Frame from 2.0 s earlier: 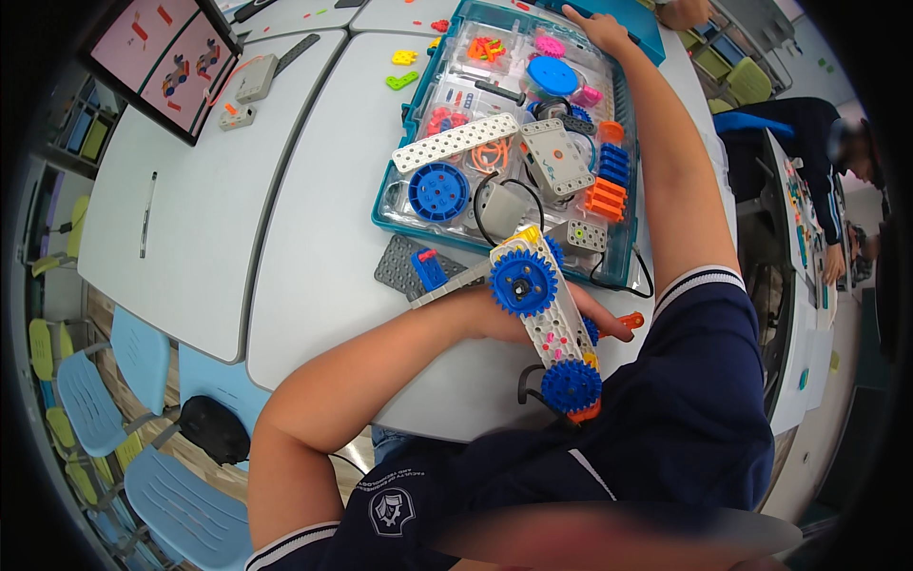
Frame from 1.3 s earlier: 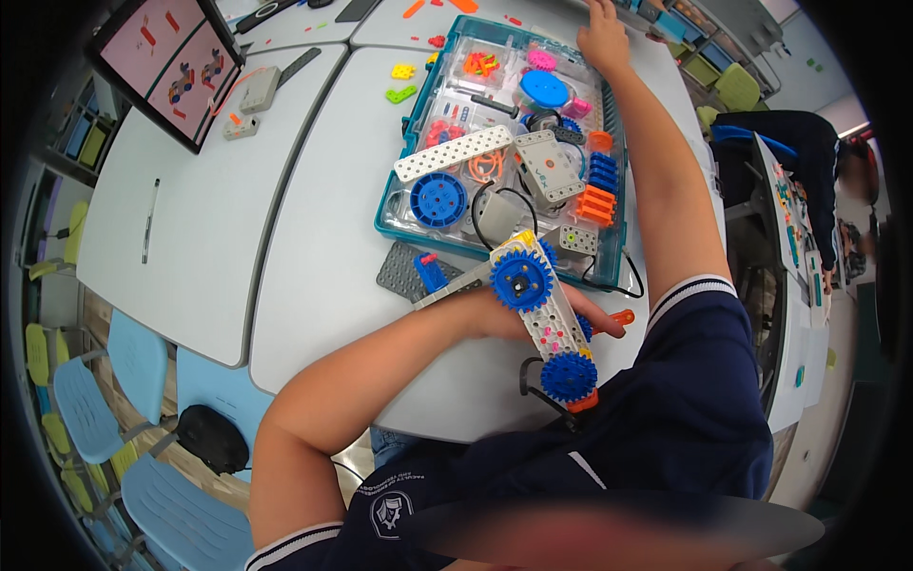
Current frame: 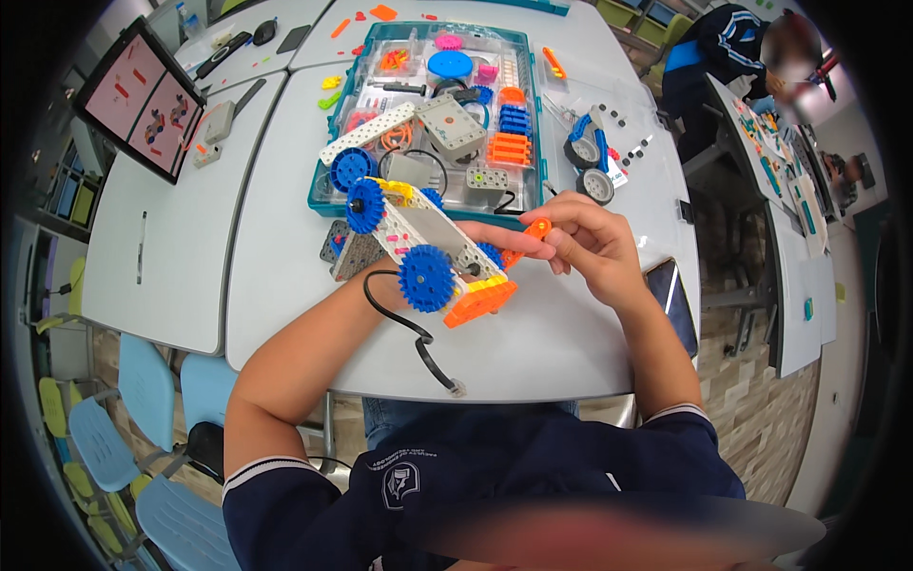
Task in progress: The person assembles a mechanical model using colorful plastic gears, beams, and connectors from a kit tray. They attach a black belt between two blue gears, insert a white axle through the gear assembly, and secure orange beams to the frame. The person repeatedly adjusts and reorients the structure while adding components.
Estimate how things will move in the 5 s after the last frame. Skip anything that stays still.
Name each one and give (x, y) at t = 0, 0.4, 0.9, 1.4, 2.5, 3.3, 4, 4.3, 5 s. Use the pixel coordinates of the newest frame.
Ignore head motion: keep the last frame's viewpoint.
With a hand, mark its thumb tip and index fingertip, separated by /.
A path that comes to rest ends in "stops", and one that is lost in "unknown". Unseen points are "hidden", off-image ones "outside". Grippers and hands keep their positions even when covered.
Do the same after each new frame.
gear model with white frame and blue gears: (424, 250) (430, 240) (429, 238) (430, 239) (424, 246) (432, 238) (457, 219) (450, 212) (468, 241)
small yellow connector pin: (546, 224) (536, 220) (536, 216) (538, 217) (544, 224) (551, 210) (587, 197) (578, 199) (571, 215)
left hand: (505, 273)/(546, 247) (458, 234)/(538, 237) (454, 220)/(529, 230) (461, 226)/(536, 229) (504, 271)/(535, 243) (487, 234)/(531, 221) (469, 300)/(496, 181) (470, 264)/(499, 195) (486, 325)/(520, 221)
right hand: (550, 232)/(528, 221) (545, 232)/(528, 218) (543, 224)/(531, 221) (546, 219)/(531, 220) (543, 226)/(538, 230) (552, 210)/(539, 211) (586, 194)/(576, 188) (574, 198)/(566, 193) (571, 176)/(561, 187)

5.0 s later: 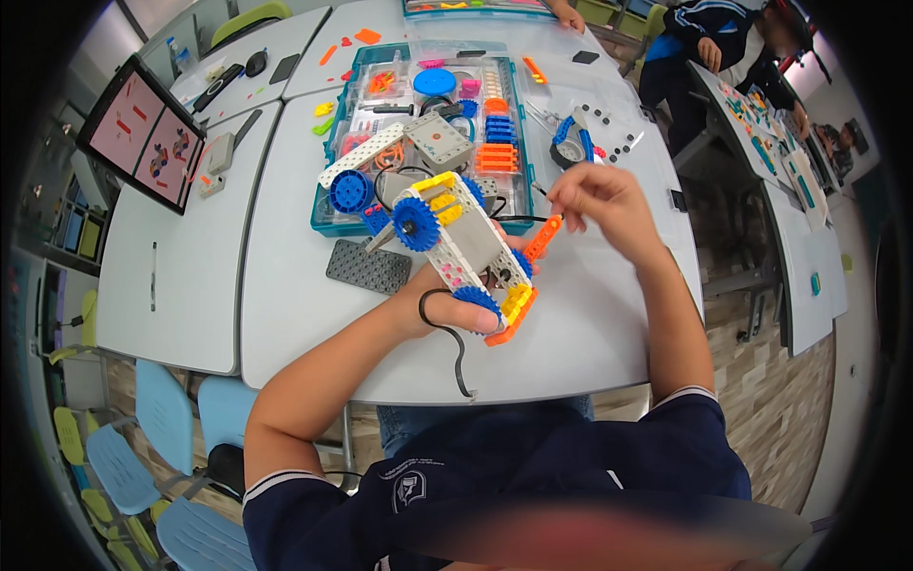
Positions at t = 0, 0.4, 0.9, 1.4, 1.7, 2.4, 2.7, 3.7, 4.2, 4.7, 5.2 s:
gear model with white frame and blue gears: (464, 250) (472, 254) (479, 258) (481, 268) (487, 272) (490, 269) (489, 270) (496, 281) (495, 277) (503, 260) (484, 244)
left hand: (486, 328)/(512, 227) (499, 339)/(516, 239) (513, 333)/(513, 236) (511, 337)/(521, 240) (510, 344)/(521, 261) (513, 337)/(521, 253) (513, 339)/(520, 253) (511, 354)/(524, 277) (519, 339)/(533, 303) (527, 333)/(527, 270) (522, 330)/(523, 230)
right hand: (557, 178)/(549, 190) (498, 21)/(488, 7) (501, 17)/(487, 11) (506, 22)/(483, 18) (516, 25)/(492, 22) (507, 23)/(486, 19) (493, 17)/(481, 16) (508, 19)/(501, 20) (505, 21)/(490, 18) (482, 1)/outside (528, 89)/(518, 88)

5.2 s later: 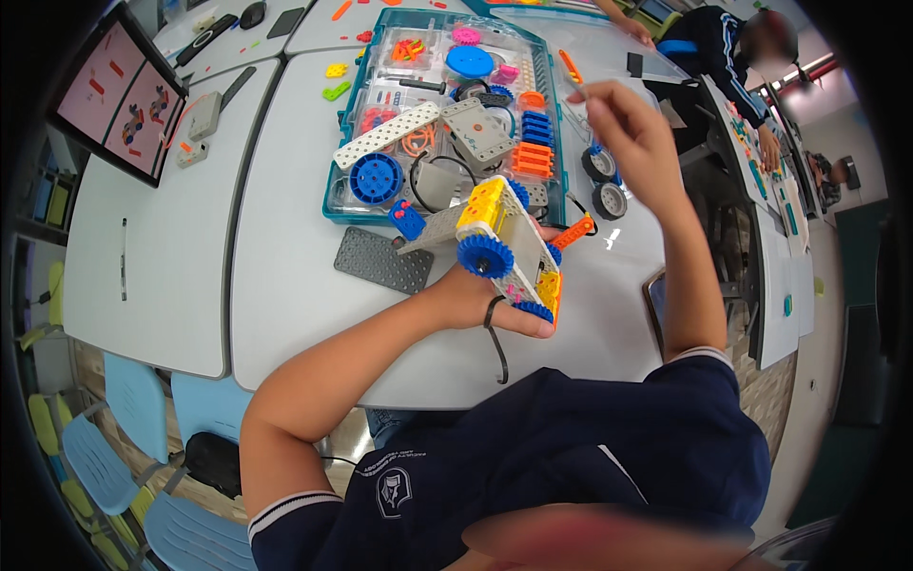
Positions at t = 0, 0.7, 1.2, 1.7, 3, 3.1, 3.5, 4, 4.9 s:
gear model with white frame and blue gears: (511, 250) (502, 270) (492, 266) (494, 266) (487, 305) (480, 312) (473, 260) (485, 247) (502, 276)
thin metal axle: (585, 100) (630, 182) (614, 185) (608, 188) (530, 319) (518, 321) (642, 211) (610, 213) (577, 250)
small yellow connector pin: (588, 216) (586, 238) (576, 230) (580, 232) (598, 222) (597, 220) (575, 166) (579, 188) (568, 244)
left hand: (544, 342)/(550, 240) (522, 354)/(538, 248) (509, 348)/(533, 247) (512, 346)/(531, 245) (540, 296)/(556, 245) (540, 307)/(550, 258) (532, 331)/(536, 222) (521, 338)/(527, 203) (527, 328)/(546, 251)
right hand: (585, 99)/(572, 93) (641, 169)/(626, 170) (625, 173)/(611, 179) (621, 174)/(608, 175) (547, 325)/(532, 323) (531, 328)/(516, 326) (653, 211)/(625, 193) (615, 211)/(593, 192) (577, 232)/(570, 248)

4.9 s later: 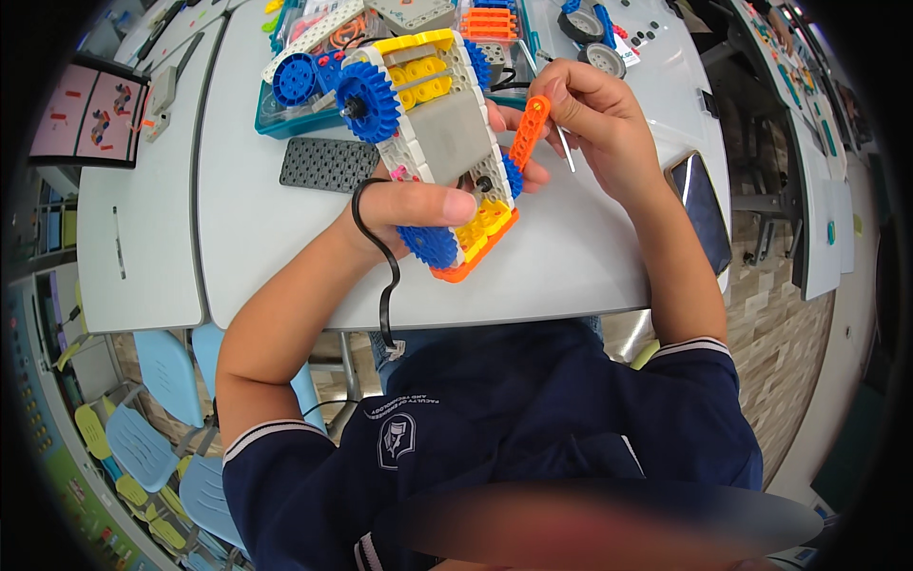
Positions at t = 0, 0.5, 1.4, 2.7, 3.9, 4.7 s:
gear model with white frame and blue gears: (435, 146) (423, 140) (414, 128) (426, 142) (395, 123) (400, 107)
thin metal axle: (552, 111) (558, 116) (555, 101) (540, 97) (563, 138) (605, 132)
small yellow connector pin: (538, 104) (540, 110) (515, 80) hidden (539, 160) (537, 160)
left hand: (463, 203)/(507, 115) (436, 203)/(493, 102) (446, 178)/(477, 92) (497, 208)/(474, 105) (412, 179)/(477, 70) (438, 110)/(469, 63)
right hand: (545, 87)/(542, 110) (545, 88)/(541, 112) (532, 94)/(523, 73) (523, 93)/(514, 76) (557, 155)/(557, 147) (566, 111)/(565, 125)

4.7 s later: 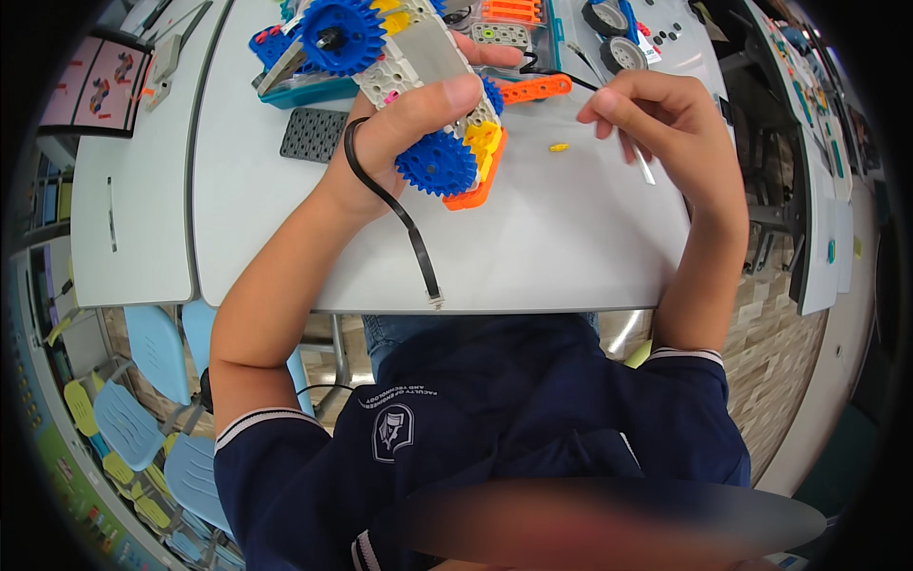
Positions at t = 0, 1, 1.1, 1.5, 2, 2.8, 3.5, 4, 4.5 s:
gear model with white frame and blue gears: (417, 79) (411, 101) (412, 101) (407, 99) (428, 113) (443, 97) (449, 100) (425, 89) (415, 80)
thin metal axle: (625, 126) (569, 146) (567, 146) (558, 141) (556, 147) (562, 135) (560, 138) (582, 159) (618, 111)
left hand: (460, 82)/(491, 41) (511, 183)/(487, 58) (509, 187)/(489, 61) (518, 182)/(486, 63) (516, 184)/(484, 72) (517, 190)/(496, 84) (528, 180)/(497, 79) (509, 150)/(485, 57) (490, 129)/(490, 58)
right hand: (588, 100)/(584, 115) (567, 117)/(531, 122) (565, 120)/(530, 126) (551, 108)/(518, 115) (544, 106)/(528, 105) (557, 81)/(548, 85) (561, 97)/(528, 103) (575, 110)/(538, 111) (621, 64)/(580, 53)

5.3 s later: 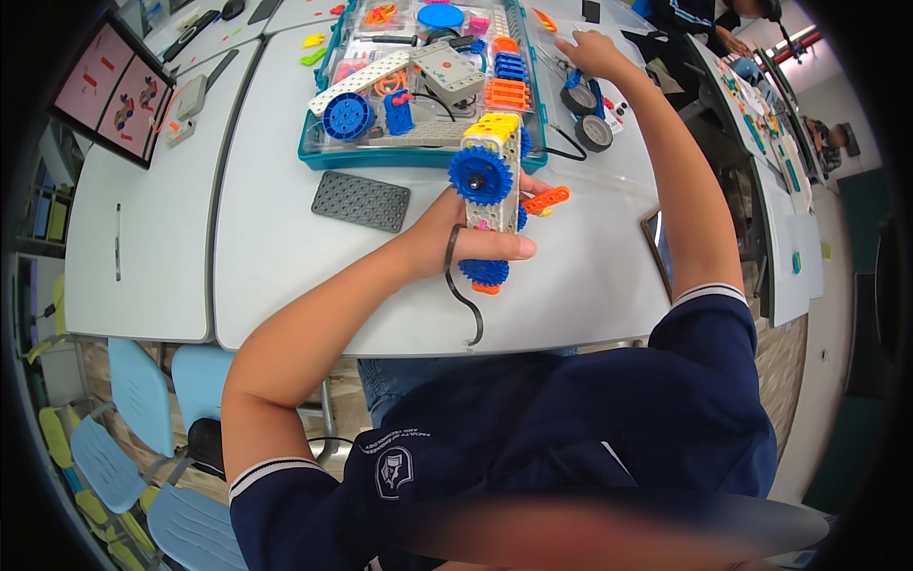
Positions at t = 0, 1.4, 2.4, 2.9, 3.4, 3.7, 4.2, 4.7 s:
gear model with white frame and blue gears: (491, 197) (473, 176) (484, 187) (483, 189) (476, 188) (473, 181) (468, 178) (462, 186)
orange beam with yellow pins: (545, 20) (587, 94) (564, 153) (562, 163) (576, 146) (581, 116) (580, 112) (609, 127)
left hand: (526, 252)/(535, 182) (509, 213)/(525, 150) (503, 215)/(538, 175) (502, 213)/(540, 154) (476, 215)/(544, 169) (464, 215)/(539, 156) (463, 234)/(533, 151) (392, 259)/(537, 153)
right hand: (550, 41)/(571, 46) (586, 107)/(559, 86) (532, 150)/(549, 131) (535, 150)/(549, 139) (540, 142)/(563, 126) (556, 122)/(549, 105) (556, 126)/(549, 105) (562, 143)/(571, 108)

